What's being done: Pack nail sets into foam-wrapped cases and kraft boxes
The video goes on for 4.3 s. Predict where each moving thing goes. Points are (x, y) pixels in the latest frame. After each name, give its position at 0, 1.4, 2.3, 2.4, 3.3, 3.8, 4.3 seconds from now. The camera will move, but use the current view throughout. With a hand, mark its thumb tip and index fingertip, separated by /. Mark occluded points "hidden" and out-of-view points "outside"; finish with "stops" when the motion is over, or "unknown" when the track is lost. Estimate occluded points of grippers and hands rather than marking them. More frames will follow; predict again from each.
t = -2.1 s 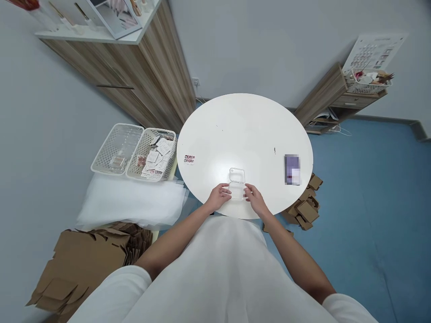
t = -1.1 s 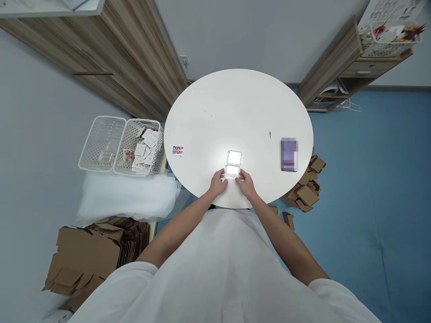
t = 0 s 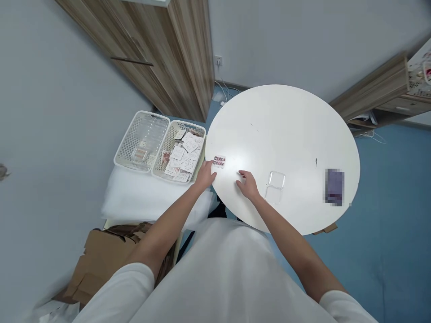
clear hinged plastic case: (275, 187) (275, 187) (275, 187) (275, 187) (276, 187) (275, 190) (288, 197)
card of red press-on nails: (219, 161) (236, 173) (274, 195) (273, 194) (274, 194) (274, 197) (287, 206)
left hand: (216, 174)/(215, 162) (231, 179)/(233, 164) (268, 202)/(270, 189) (267, 202)/(270, 188) (267, 201)/(265, 189) (265, 199)/(265, 195) (281, 208)/(275, 201)
right hand: (239, 182)/(239, 172) (242, 182)/(244, 166) (277, 205)/(278, 190) (277, 204)/(277, 190) (279, 205)/(284, 189) (281, 207)/(281, 192) (301, 203)/(294, 195)

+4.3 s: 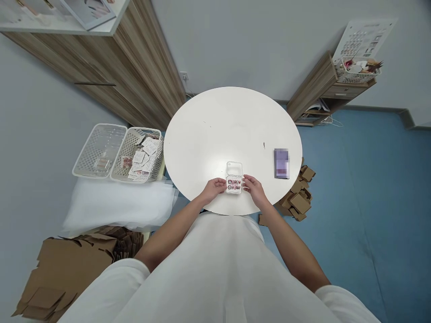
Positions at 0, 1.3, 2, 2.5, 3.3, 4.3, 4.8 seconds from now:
clear hinged plastic case: (234, 178) (240, 185) (235, 181) (230, 177) (229, 172) stops
card of red press-on nails: (234, 185) (240, 185) (235, 181) (230, 178) (229, 172) stops
left hand: (228, 187)/(226, 184) (232, 187)/(232, 185) (229, 186)/(226, 179) (226, 185)/(224, 176) (227, 181)/(223, 171) (222, 186)/(214, 176) (213, 195)/(209, 187)
right hand: (245, 180)/(243, 176) (247, 186)/(247, 179) (240, 182)/(242, 177) (234, 185)/(236, 175) (232, 181)/(235, 171) (234, 185)/(240, 173) (234, 186)/(242, 174)

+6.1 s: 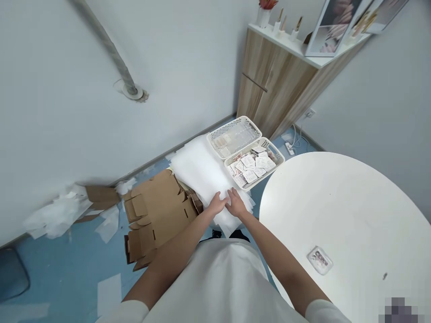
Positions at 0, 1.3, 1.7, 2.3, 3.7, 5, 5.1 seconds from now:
white foam wrapping sheet: (209, 179) (208, 181) (248, 186) (291, 207) (295, 216) (297, 211) (297, 211)
left hand: (228, 197)/(221, 192) (221, 202)/(212, 193) (239, 210)/(228, 196) (268, 222)/(270, 219) (274, 215)/(272, 215) (277, 232)/(287, 225) (276, 235)/(284, 227)
right hand: (227, 203)/(228, 191) (234, 193)/(230, 182) (273, 220)/(267, 210) (310, 256)/(308, 244) (305, 253)/(308, 242) (310, 264)/(321, 259) (312, 268)/(320, 260)

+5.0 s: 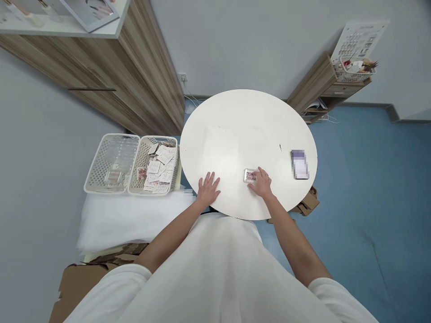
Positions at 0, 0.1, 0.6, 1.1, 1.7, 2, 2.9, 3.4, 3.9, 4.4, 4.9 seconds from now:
clear hinged plastic case: (251, 176) (250, 176) (252, 176) (247, 183) (239, 185) (241, 185) (241, 185) (241, 185) (240, 184) hidden hidden
card of red press-on nails: (251, 176) (251, 176) (253, 176) (248, 183) (240, 185) (242, 185) (242, 185) hidden hidden hidden hidden
white foam wrapping sheet: (221, 161) (221, 161) (221, 161) (238, 168) (239, 167) (239, 167) (240, 167) (238, 165) (240, 166) (239, 175) (237, 171)
left hand: (218, 191)/(220, 179) (220, 193)/(221, 182) (222, 193)/(223, 183) (238, 200)/(238, 188) (230, 198)/(231, 188) (229, 203)/(230, 195) (226, 191)/(227, 192) (225, 187)/(228, 183) (235, 195)/(238, 186) (238, 201)/(239, 195) (233, 186)/(234, 183)
right hand: (250, 184)/(253, 175) (253, 185)/(253, 176) (255, 185)/(255, 177) (250, 193)/(250, 184) (244, 194)/(242, 187) (247, 202)/(247, 194) (251, 199)/(251, 193) (251, 186)/(249, 183) (245, 195)/(244, 189) (246, 201)/(247, 197) (246, 182)/(247, 185)

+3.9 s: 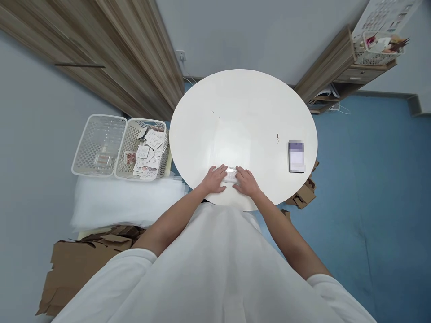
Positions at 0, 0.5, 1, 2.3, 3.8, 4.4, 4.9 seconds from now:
white foam wrapping sheet: (232, 155) (229, 165) (228, 161) (228, 169) (228, 164) (231, 167) (239, 171)
left hand: (224, 186)/(228, 177) (226, 191)/(228, 185) (222, 176)/(224, 173) (225, 187)/(227, 178) (229, 182)/(231, 170) (232, 188)/(235, 175) (245, 196)/(248, 181)
right hand: (234, 185)/(234, 179) (234, 192)/(236, 188) (236, 172)/(237, 176) (235, 187)/(232, 179) (241, 169)/(250, 161) (241, 169)/(250, 165) (254, 174)/(255, 176)

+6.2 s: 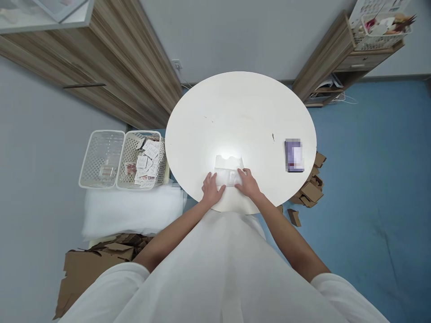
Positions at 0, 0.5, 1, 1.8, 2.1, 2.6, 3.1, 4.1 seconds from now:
left hand: (224, 187)/(218, 175) (216, 179)/(205, 174) (215, 182)/(213, 183) (231, 177)/(233, 180) (229, 183)/(230, 175) (230, 184)/(231, 174) (223, 188)/(228, 176) (223, 178)/(220, 170)
right hand: (237, 185)/(238, 170) (232, 182)/(231, 167) (231, 184)/(231, 169) (230, 182)/(231, 167) (235, 182)/(233, 167) (234, 188)/(229, 176) (235, 187)/(230, 180) (231, 170)/(229, 166)

